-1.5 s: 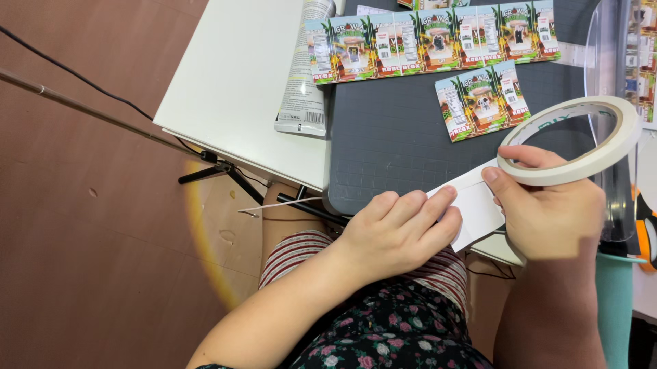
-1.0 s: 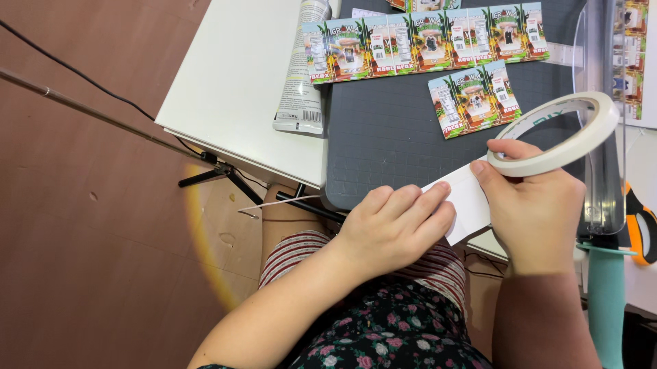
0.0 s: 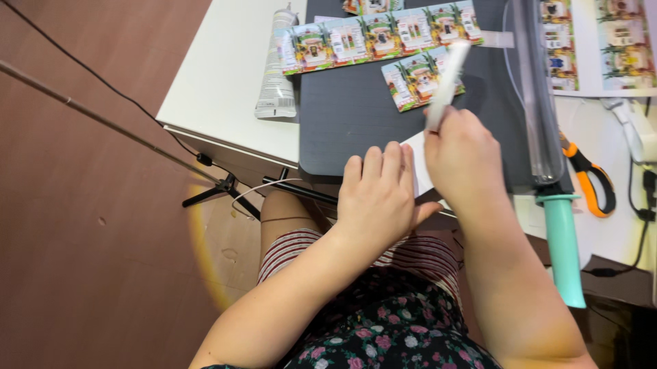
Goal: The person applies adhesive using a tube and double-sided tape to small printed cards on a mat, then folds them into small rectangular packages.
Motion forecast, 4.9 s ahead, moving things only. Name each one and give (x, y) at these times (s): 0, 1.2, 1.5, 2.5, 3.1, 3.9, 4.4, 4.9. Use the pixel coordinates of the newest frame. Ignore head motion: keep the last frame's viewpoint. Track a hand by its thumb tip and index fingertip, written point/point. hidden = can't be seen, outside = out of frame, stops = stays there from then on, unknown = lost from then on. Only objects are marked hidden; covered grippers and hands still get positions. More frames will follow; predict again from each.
white double-sided tape roll: (448, 84) (406, 108) (397, 113) (394, 114) (385, 122) (388, 122) (393, 116) (360, 72)
white-backed printed card: (421, 164) (436, 166) (437, 166) (426, 168) (423, 168) (427, 168) stops
orange and black scissors: (578, 161) (590, 163) (644, 197) (463, 239) (460, 220) (463, 224) (501, 148) (503, 117)
left hand: (438, 200)/(405, 148) (408, 175)/(397, 154) (410, 175)/(398, 156) (397, 175)/(396, 161) (399, 167)/(388, 169) (404, 169)/(390, 170) (381, 155)/(405, 147) (339, 117)/(350, 101)
right hand: (430, 131)/(438, 121) (583, 201)/(614, 173) (619, 206)/(629, 197) (495, 276)/(450, 242) (499, 246)/(442, 228) (495, 255)/(453, 232) (506, 184)/(510, 161) (509, 150)/(512, 136)

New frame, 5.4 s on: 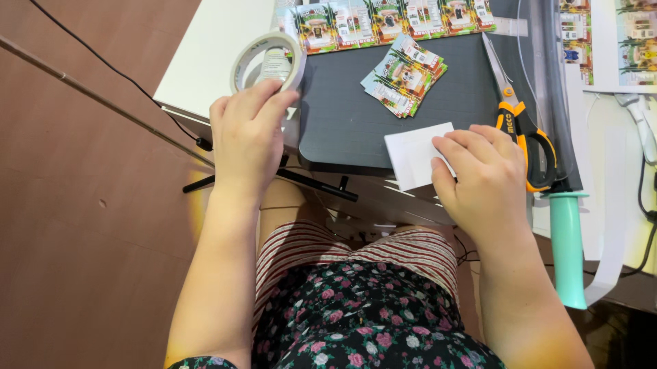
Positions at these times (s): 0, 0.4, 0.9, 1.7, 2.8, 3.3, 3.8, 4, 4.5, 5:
white double-sided tape roll: (268, 70) (259, 75) (218, 70) stops
white-backed printed card: (423, 156) (421, 155) (422, 156) (417, 155) (421, 149) (404, 151) (405, 144) stops
E7000 glue tube: (275, 59) (275, 59) (275, 59) (275, 59) (275, 59) (275, 59) (275, 59) (275, 59) (281, 49) (263, 28)
left hand: (276, 98)/(293, 96) (273, 109)/(289, 110) (237, 93)/(249, 94) (386, 163)/(396, 155) (391, 168)/(396, 150) (355, 143)/(368, 123) (370, 158)/(373, 141) (314, 109)/(339, 93) (291, 87)/(256, 25) (269, 55)/(229, 8)
right hand: (437, 155)/(438, 143) (439, 157)/(435, 135) (435, 156)/(434, 126) (427, 163)/(403, 142) (434, 154)/(438, 144) (407, 174)/(408, 163) (426, 147)/(429, 134) (438, 149)/(443, 133) (434, 155)/(438, 141) (421, 159)/(426, 145)

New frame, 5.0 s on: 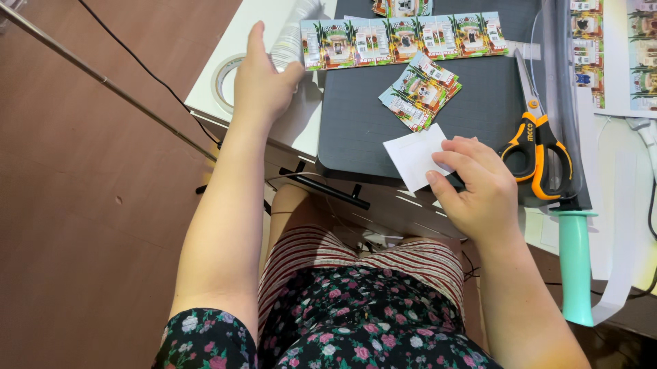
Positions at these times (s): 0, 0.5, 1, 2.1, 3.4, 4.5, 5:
white-backed printed card: (421, 157) (418, 156) (418, 156) (424, 141) (435, 157) (428, 140) (429, 139)
E7000 glue tube: (288, 43) (337, 74) (436, 217) (536, 174) (548, 156) (638, 255) (628, 286)
stack of colorful printed cards: (420, 91) (420, 91) (420, 91) (420, 91) (411, 60) stops
paper cutter arm with teal handle: (573, 208) (573, 208) (573, 208) (573, 208) (573, 208) (611, 34) (628, 27)
left hand: (293, 68)/(259, 24) (350, 153)/(314, 90) (417, 263)/(406, 207) (404, 172)/(411, 160) (412, 188)/(418, 156) (408, 133)/(418, 129) (415, 131)/(421, 127)
right hand: (432, 170)/(437, 158) (461, 163)/(458, 161) (474, 229)/(521, 219) (513, 176)/(521, 151) (547, 161)/(526, 139) (535, 265)/(583, 225) unknown

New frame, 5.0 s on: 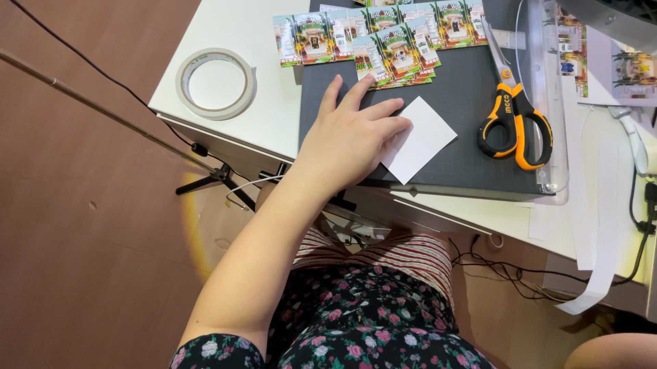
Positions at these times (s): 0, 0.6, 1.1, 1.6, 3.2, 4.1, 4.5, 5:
E7000 glue tube: (614, 284) (603, 318) (580, 313) (558, 253) (532, 176) stops
paper cutter arm with teal handle: (621, 21) (599, 197) (558, 202) stops
left hand: (401, 132)/(406, 127) (397, 135)/(406, 127) (395, 135)/(401, 127) (394, 152)/(415, 128) (403, 168)/(415, 141) stops

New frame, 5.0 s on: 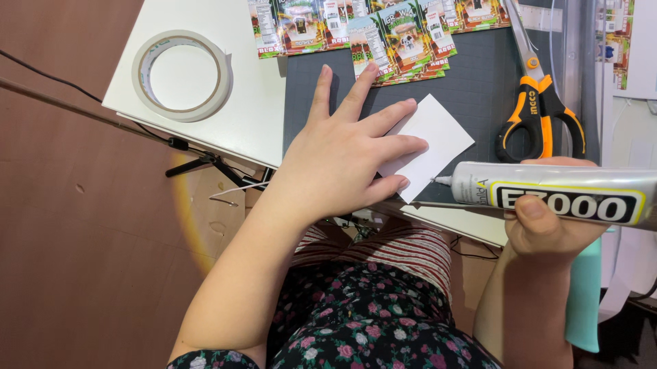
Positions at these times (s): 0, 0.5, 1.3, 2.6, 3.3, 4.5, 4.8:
E7000 glue tube: (556, 193) (555, 194) (563, 185) (606, 187) (517, 178) (490, 146) (482, 136)
left hand: (406, 181)/(420, 149) (407, 181)/(420, 149) (408, 181)/(420, 149) (403, 180)/(421, 133) (395, 157)/(415, 139) (384, 148)/(409, 118) (381, 144)/(404, 135)
right hand: (527, 197)/(547, 170) (526, 198)/(544, 171) (544, 184)/(580, 165) (599, 196)/(636, 147) (532, 153)/(533, 141) unknown

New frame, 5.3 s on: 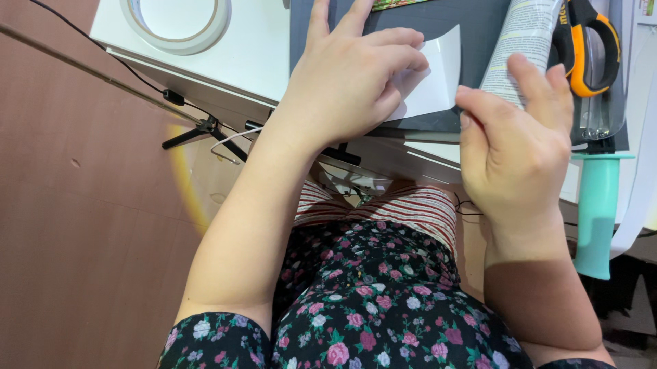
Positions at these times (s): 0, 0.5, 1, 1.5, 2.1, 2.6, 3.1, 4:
left hand: (404, 76)/(420, 71) (408, 80)/(446, 66) (428, 81)/(432, 72) (425, 79)/(430, 71) (419, 83)/(429, 70) (415, 85)/(430, 64) (412, 87)/(430, 65) (420, 83)/(432, 68)
right hand: (472, 108)/(461, 96) (486, 117)/(448, 102) (488, 122)/(446, 103) (484, 125)/(445, 103) (481, 130)/(441, 112) (474, 132)/(439, 107) (490, 113)/(472, 77) (477, 90)/(464, 71)

